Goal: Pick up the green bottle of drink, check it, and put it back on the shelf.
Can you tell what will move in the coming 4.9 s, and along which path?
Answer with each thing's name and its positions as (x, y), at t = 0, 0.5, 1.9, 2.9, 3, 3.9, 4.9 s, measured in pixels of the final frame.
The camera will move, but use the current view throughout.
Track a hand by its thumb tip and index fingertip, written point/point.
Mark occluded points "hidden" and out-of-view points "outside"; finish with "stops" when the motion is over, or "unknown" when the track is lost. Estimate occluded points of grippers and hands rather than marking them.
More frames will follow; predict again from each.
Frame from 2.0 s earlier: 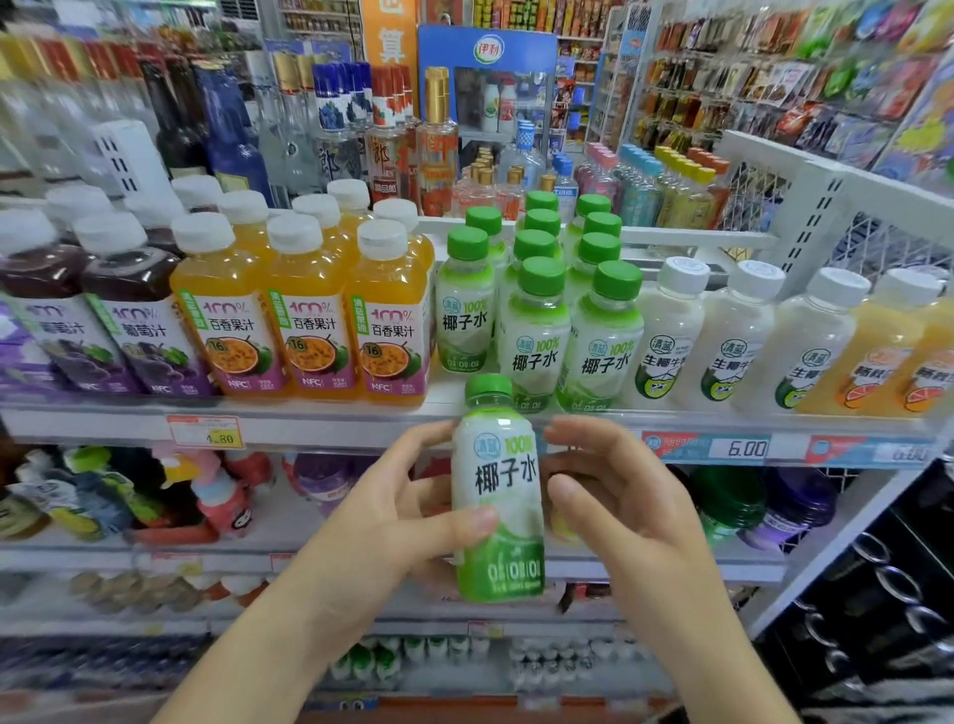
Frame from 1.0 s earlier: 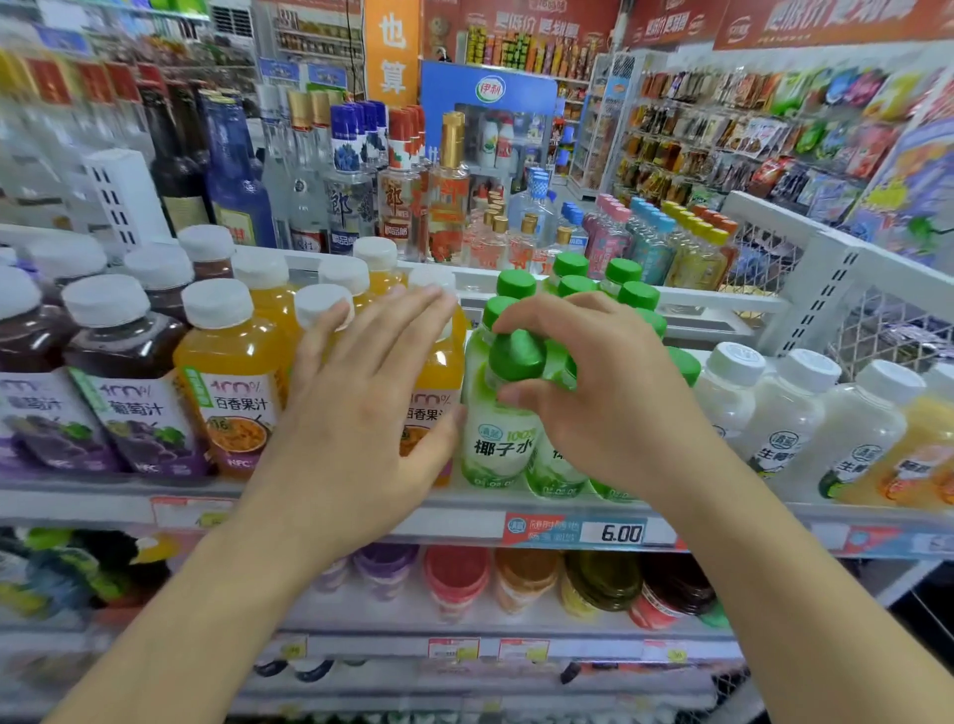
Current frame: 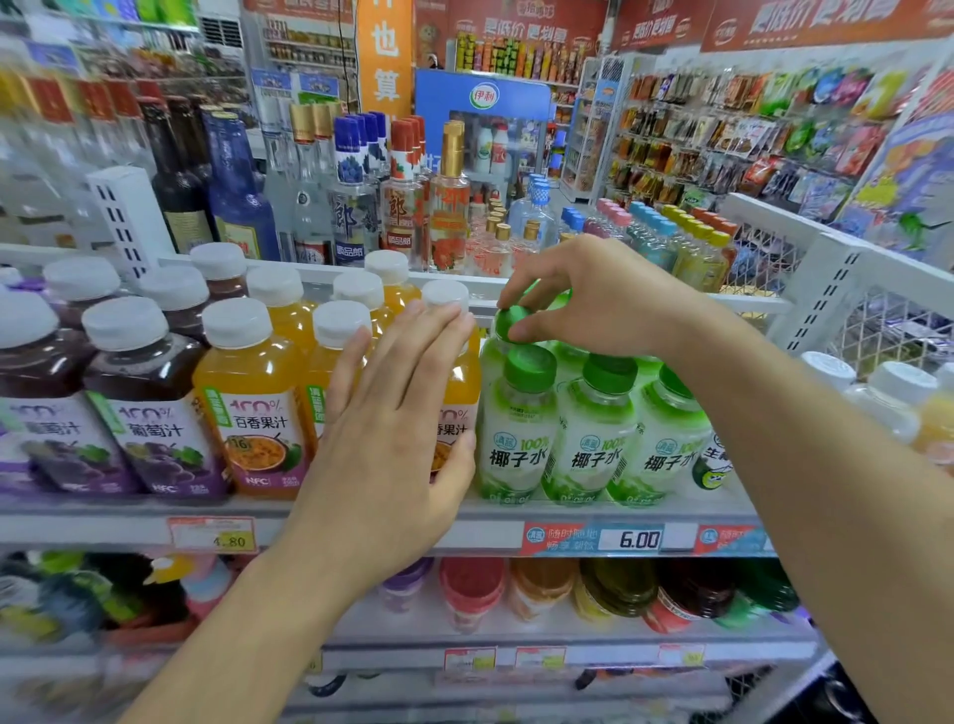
green-capped coconut water bottle: (504, 340) (545, 284) (579, 571) (567, 570) (552, 579) (560, 554) (616, 568)
left hand: (471, 432)/(464, 308) (498, 402)/(464, 288) (619, 648)/(585, 597) (581, 618)/(576, 559) (595, 632)/(560, 565) (568, 591)/(557, 549) (643, 643)/(632, 534)
right hand: (505, 332)/(498, 309) (569, 222)/(576, 164) (657, 667)/(666, 548) (622, 682)/(645, 592) (623, 680)/(639, 586) (636, 686)/(644, 581) (740, 484)/(705, 417)

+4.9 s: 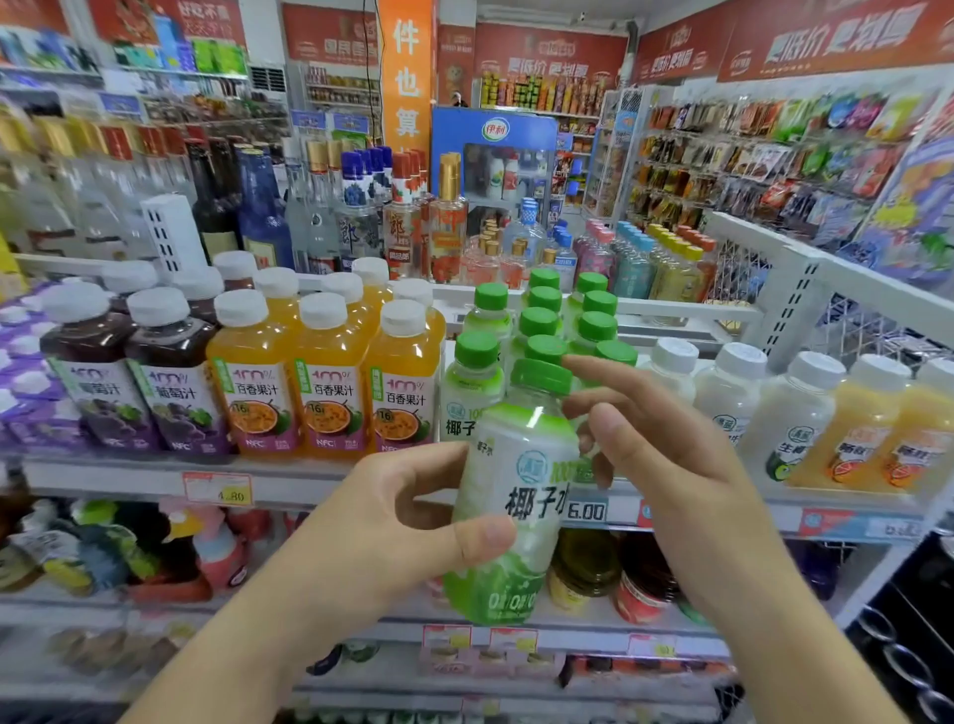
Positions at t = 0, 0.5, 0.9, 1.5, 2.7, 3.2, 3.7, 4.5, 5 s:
green-capped coconut water bottle: (514, 493) (495, 252) (476, 270) (465, 332) (476, 322) stops
green-capped coconut water bottle: (489, 309) (489, 309) (489, 309) (489, 309) (566, 227) (525, 508) (495, 538) (517, 519) (530, 503)
left hand: (511, 531)/(521, 461) (434, 324)/(445, 265) (414, 339)/(408, 299) (415, 351)/(409, 297) (462, 318)/(453, 223) (534, 552)/(492, 479) (495, 577)/(499, 536) (497, 547)/(513, 507) (502, 512)/(516, 498)
right hand: (591, 415)/(573, 368) (576, 199)/(568, 150) (497, 228)/(486, 192) (473, 323)/(459, 299) (599, 107)/(572, 93) (590, 470)/(574, 429) (526, 576)/(546, 507) (546, 603)/(565, 526) (585, 564)/(565, 500)

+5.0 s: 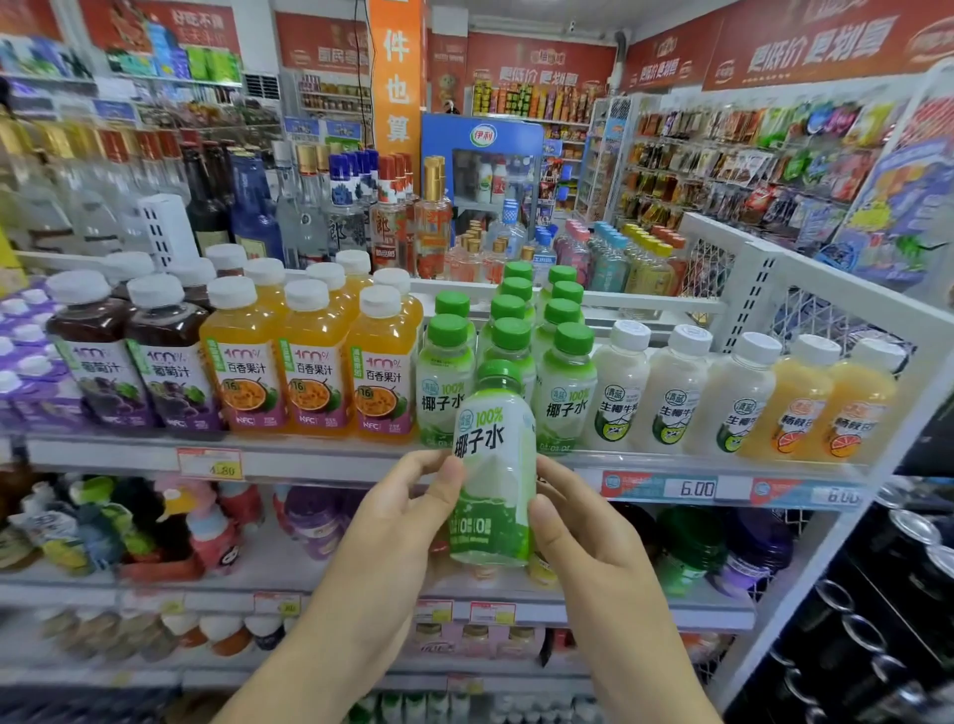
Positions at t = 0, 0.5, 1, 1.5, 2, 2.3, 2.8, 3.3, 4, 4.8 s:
green-capped coconut water bottle: (493, 466) (485, 463) (478, 463) (470, 489) (475, 518) (478, 478) (475, 397) (475, 207) (456, 285) (451, 284)
left hand: (461, 462)/(477, 456) (496, 474)/(481, 425) (455, 464)/(470, 437) (456, 436)/(502, 480) (468, 454)/(512, 525) (478, 487)/(498, 476) (489, 449)/(477, 341) (419, 312)/(417, 269) (414, 332)/(416, 289) (412, 327)/(412, 273)
right hand: (532, 505)/(518, 455) (499, 514)/(524, 451) (506, 513)/(505, 460) (521, 509)/(504, 450) (519, 512)/(500, 473) (530, 525)/(522, 474) (505, 373)/(495, 321) (505, 174)/(504, 136) (453, 280)/(450, 275) (503, 270)/(499, 272)

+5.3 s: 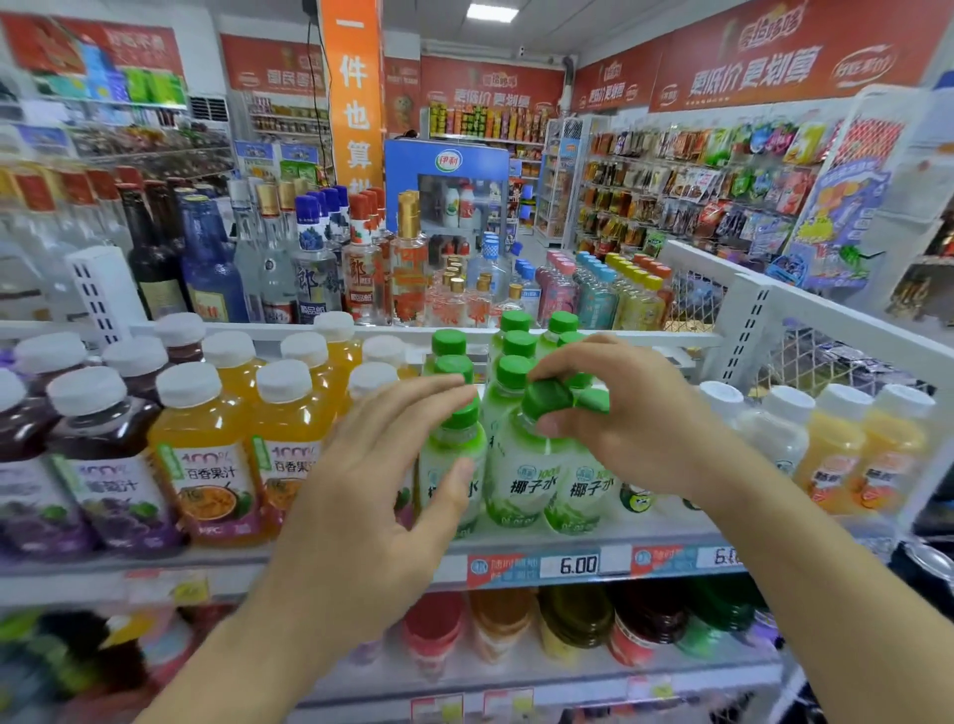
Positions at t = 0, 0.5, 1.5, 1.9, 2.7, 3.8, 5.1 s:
green-capped coconut water bottle: (528, 455) (562, 583) (571, 647) (603, 645) (613, 633) (578, 645) (563, 477)
left hand: (468, 465)/(471, 390) (587, 643)/(541, 556) (598, 709)/(536, 626) (589, 671)/(609, 633) (582, 631)/(603, 609) (507, 603)/(567, 634) (558, 557)/(512, 424)
right hand: (537, 422)/(531, 378) (608, 484)/(588, 433) (641, 695)/(631, 620) (652, 700)/(652, 611) (649, 699)/(656, 604) (609, 722)/(599, 595) (576, 421)/(563, 362)

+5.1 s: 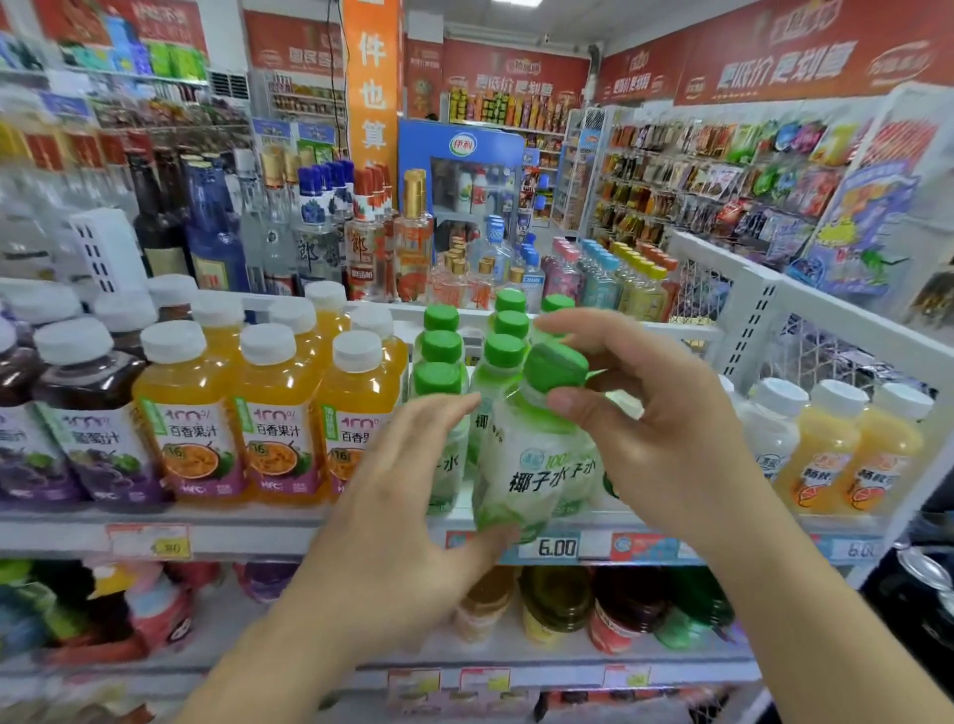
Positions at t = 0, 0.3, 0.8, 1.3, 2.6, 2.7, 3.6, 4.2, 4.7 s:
green-capped coconut water bottle: (529, 445) (502, 401) (479, 418) (515, 414) stops
green-capped coconut water bottle: (496, 376) (496, 376) (496, 376) (500, 373) (539, 500) (542, 509) (500, 532) (516, 524) (517, 525)
left hand: (526, 528)/(490, 395) (467, 447)/(453, 358) (458, 463)/(446, 362) (455, 468)/(448, 361) (591, 565)/(514, 472) (573, 570)/(511, 497) (517, 564)/(522, 526) (513, 556)/(515, 499) (515, 557)/(517, 517)
right hand: (552, 395)/(542, 334) (520, 372)/(512, 327) (499, 385)/(497, 349) (475, 347)/(488, 329) (598, 536)/(583, 457) (598, 565)/(588, 472) (564, 649)/(578, 562) (549, 636)/(570, 533) (591, 634)/(610, 529)

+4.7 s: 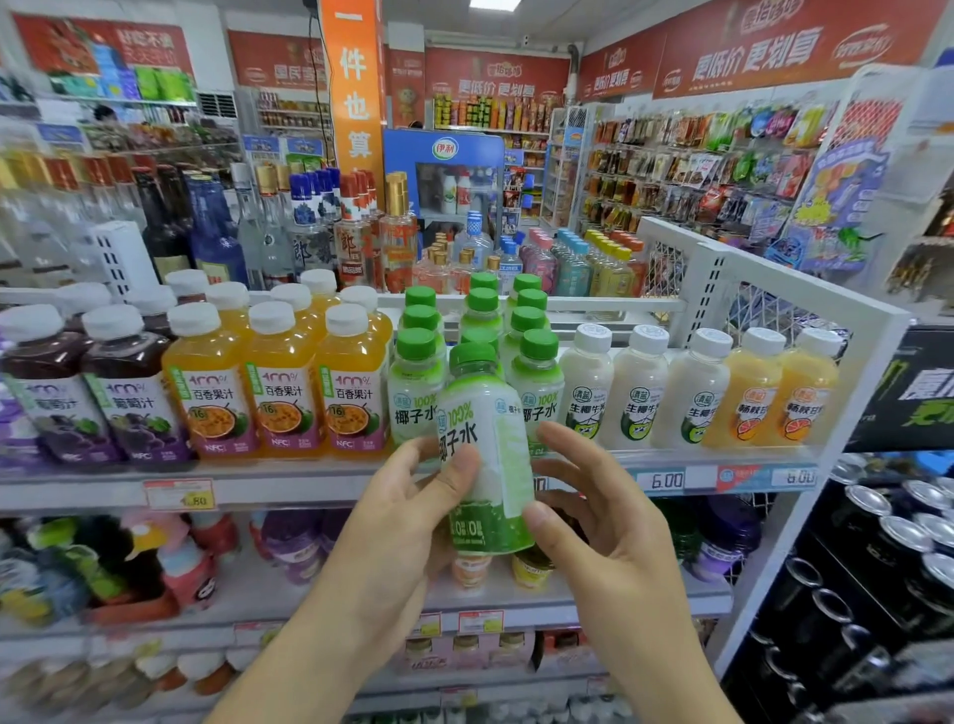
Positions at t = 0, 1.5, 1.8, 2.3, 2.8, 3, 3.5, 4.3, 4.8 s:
green-capped coconut water bottle: (483, 451) (486, 496) (508, 463) (509, 275) (468, 283) (464, 306) (467, 323) stops
green-capped coconut water bottle: (481, 306) (481, 306) (481, 306) (481, 306) hidden hidden hidden (485, 270) (500, 315)
left hand: (470, 452)/(477, 434) (471, 447)/(505, 482) (500, 498)/(491, 418) (422, 318)/(418, 269) (423, 350)/(424, 331) (423, 351)/(425, 330) (422, 353)/(424, 330) (422, 343)/(424, 329) (519, 339)/(483, 264)
right hand: (533, 510)/(545, 431) (539, 487)/(517, 458) (548, 407)/(532, 355) (550, 221)/(543, 192) (472, 250)/(468, 225) (459, 292)/(457, 267) (463, 299)/(459, 292) (482, 223)/(487, 205) (504, 209)/(512, 208)

